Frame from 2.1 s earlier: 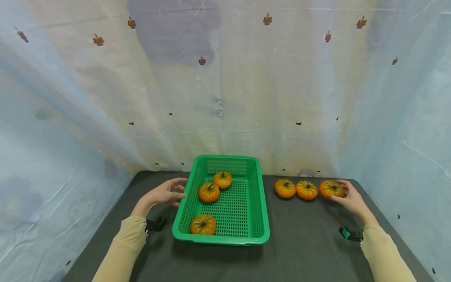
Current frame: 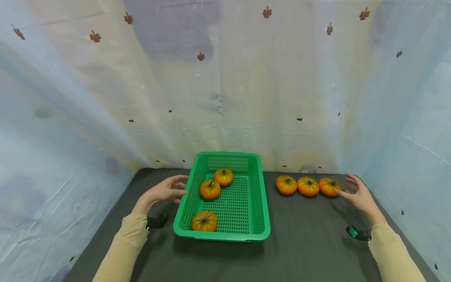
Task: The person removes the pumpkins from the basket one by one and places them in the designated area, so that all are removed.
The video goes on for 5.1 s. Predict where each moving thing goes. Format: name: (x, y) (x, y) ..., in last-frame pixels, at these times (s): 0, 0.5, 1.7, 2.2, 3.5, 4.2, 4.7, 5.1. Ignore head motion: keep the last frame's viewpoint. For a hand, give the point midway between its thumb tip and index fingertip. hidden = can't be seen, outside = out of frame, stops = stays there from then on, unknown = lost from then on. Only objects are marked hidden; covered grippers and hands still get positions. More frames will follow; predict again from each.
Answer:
right hand: (340, 182) (330, 168) (270, 157) (240, 168) (207, 206) (202, 216) (198, 217) (197, 213)

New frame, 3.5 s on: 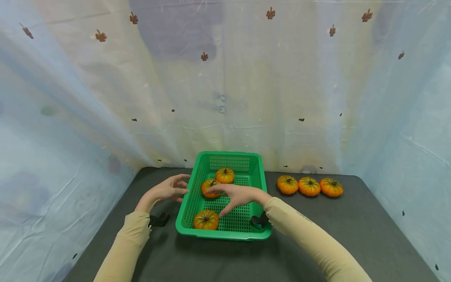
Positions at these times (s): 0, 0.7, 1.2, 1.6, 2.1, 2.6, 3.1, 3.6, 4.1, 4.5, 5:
small orange pumpkin: (206, 220) (206, 220) (206, 220) (206, 220) (207, 220) (208, 220) (208, 220) (213, 216) (225, 206) (240, 192) (267, 183)
right hand: (209, 205) (204, 214) (200, 216) (199, 212) (200, 213) (203, 213) (204, 214) (210, 208) (223, 197) (239, 184) (268, 176)

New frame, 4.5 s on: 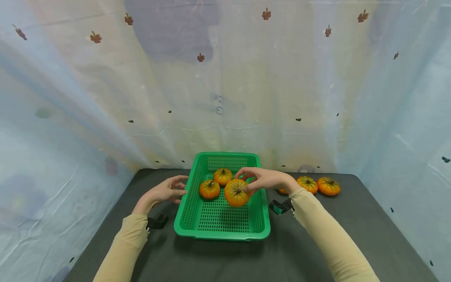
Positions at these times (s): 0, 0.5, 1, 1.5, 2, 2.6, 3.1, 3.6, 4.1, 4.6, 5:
small orange pumpkin: (237, 193) (265, 184) (284, 186) (289, 195) (291, 200) (294, 202) stops
right hand: (236, 185) (265, 177) (286, 181) (290, 190) (293, 195) (296, 197) (297, 196) (297, 197) (299, 178) (280, 160) (264, 157)

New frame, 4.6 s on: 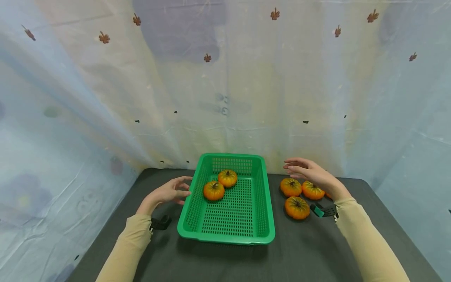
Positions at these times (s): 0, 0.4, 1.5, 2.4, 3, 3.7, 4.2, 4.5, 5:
small orange pumpkin: (228, 179) (228, 179) (228, 179) (228, 179) (227, 179) (226, 182) (224, 189) (224, 194) (224, 196)
small orange pumpkin: (214, 190) (214, 190) (214, 190) (214, 190) (214, 190) (213, 197) (212, 206) (211, 210) (211, 215)
right hand: (285, 165) (268, 161) (234, 165) (224, 169) (220, 166) (220, 168) (219, 181) (221, 189) (221, 193)

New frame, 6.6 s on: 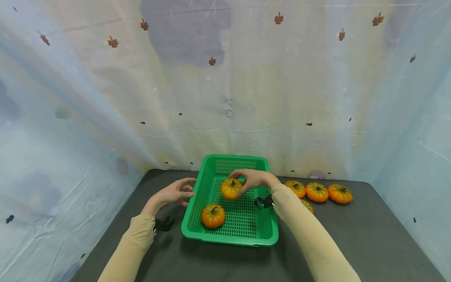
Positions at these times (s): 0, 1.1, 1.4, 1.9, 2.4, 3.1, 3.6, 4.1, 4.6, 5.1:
small orange pumpkin: (232, 189) (275, 179) (296, 183) (323, 200) (329, 211) stops
right hand: (229, 188) (275, 179) (297, 182) (326, 198) (331, 209) (326, 211) (326, 211) (332, 203) (317, 186) (287, 174)

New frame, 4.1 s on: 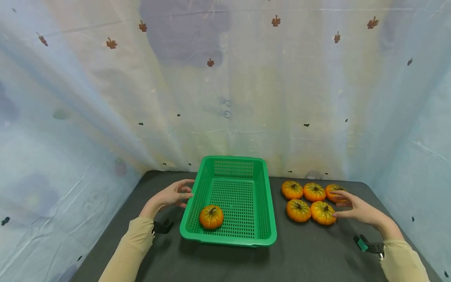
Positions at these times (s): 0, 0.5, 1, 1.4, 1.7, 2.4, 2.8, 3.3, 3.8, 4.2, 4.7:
right hand: (330, 203) (314, 186) (284, 174) (258, 178) (241, 185) (214, 205) (209, 212) (208, 216) (207, 219) stops

